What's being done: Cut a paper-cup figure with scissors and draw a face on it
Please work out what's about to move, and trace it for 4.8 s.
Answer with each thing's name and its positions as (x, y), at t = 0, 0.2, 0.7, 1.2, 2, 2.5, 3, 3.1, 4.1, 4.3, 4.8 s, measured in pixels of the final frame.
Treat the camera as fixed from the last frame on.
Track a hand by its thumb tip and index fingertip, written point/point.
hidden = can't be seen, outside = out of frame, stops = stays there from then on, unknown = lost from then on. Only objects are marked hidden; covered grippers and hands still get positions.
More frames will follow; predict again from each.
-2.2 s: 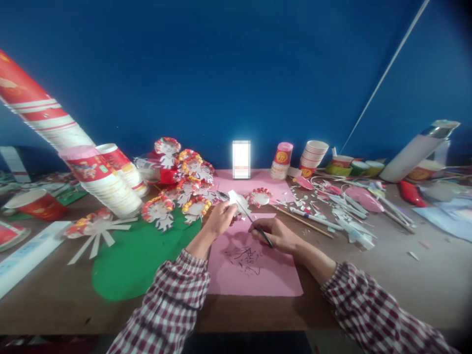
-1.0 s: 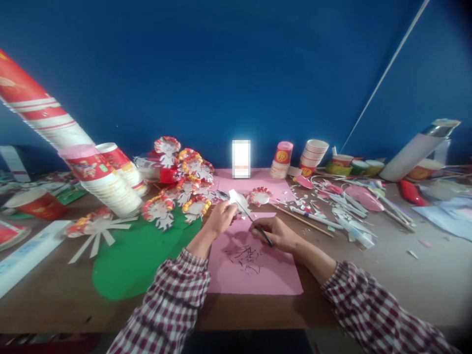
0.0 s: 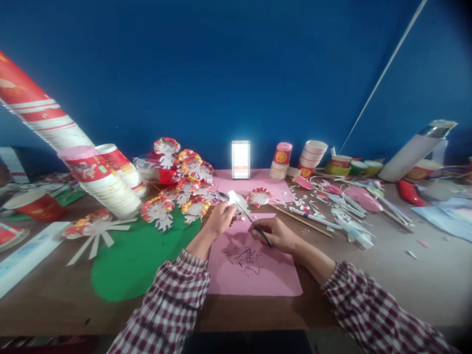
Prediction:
left hand: (237, 206)/(235, 214) (237, 205)/(236, 214) (237, 206)/(236, 213) (240, 208)/(238, 214) (241, 211)/(241, 217) (242, 211)/(240, 217) (242, 207)/(238, 210) (242, 206)/(240, 207) (241, 206)/(237, 205) (242, 205)/(241, 206) (246, 207)/(246, 206)
right hand: (250, 233)/(252, 238) (250, 233)/(252, 238) (250, 232)/(252, 238) (250, 234)/(251, 236) (251, 232)/(253, 237) (250, 232)/(255, 238) (251, 233)/(251, 235) (250, 233)/(249, 232) (254, 227)/(248, 226) stops

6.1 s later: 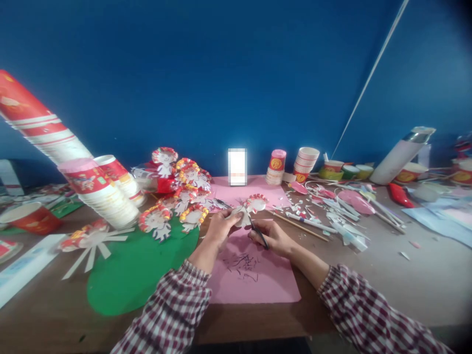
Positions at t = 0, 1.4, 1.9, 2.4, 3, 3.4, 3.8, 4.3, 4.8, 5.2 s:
white paper-cup cutout figure: (241, 214) (242, 218) (241, 219) (241, 219) (242, 221) (244, 224) stops

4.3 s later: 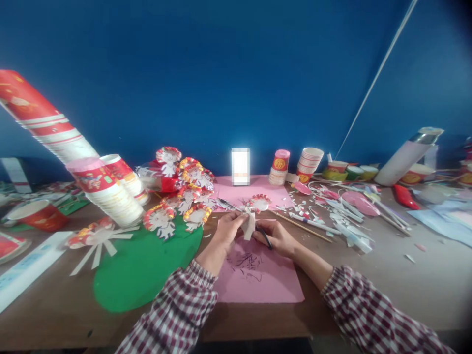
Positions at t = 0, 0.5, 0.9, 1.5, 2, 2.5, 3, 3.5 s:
right hand: (252, 237)/(249, 236) (253, 237)/(253, 238) (252, 237)/(248, 235) (261, 236)/(257, 235) stops

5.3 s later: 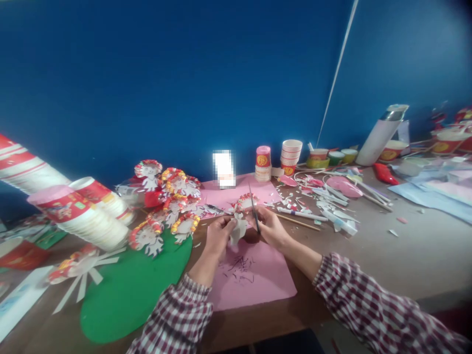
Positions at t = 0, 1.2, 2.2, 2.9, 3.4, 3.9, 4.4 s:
black-handled scissors: (254, 212) (244, 228) (244, 227) (248, 229) stops
right hand: (246, 221)/(246, 214) (238, 236)/(242, 240) (240, 233)/(239, 232) (241, 234)/(244, 235) stops

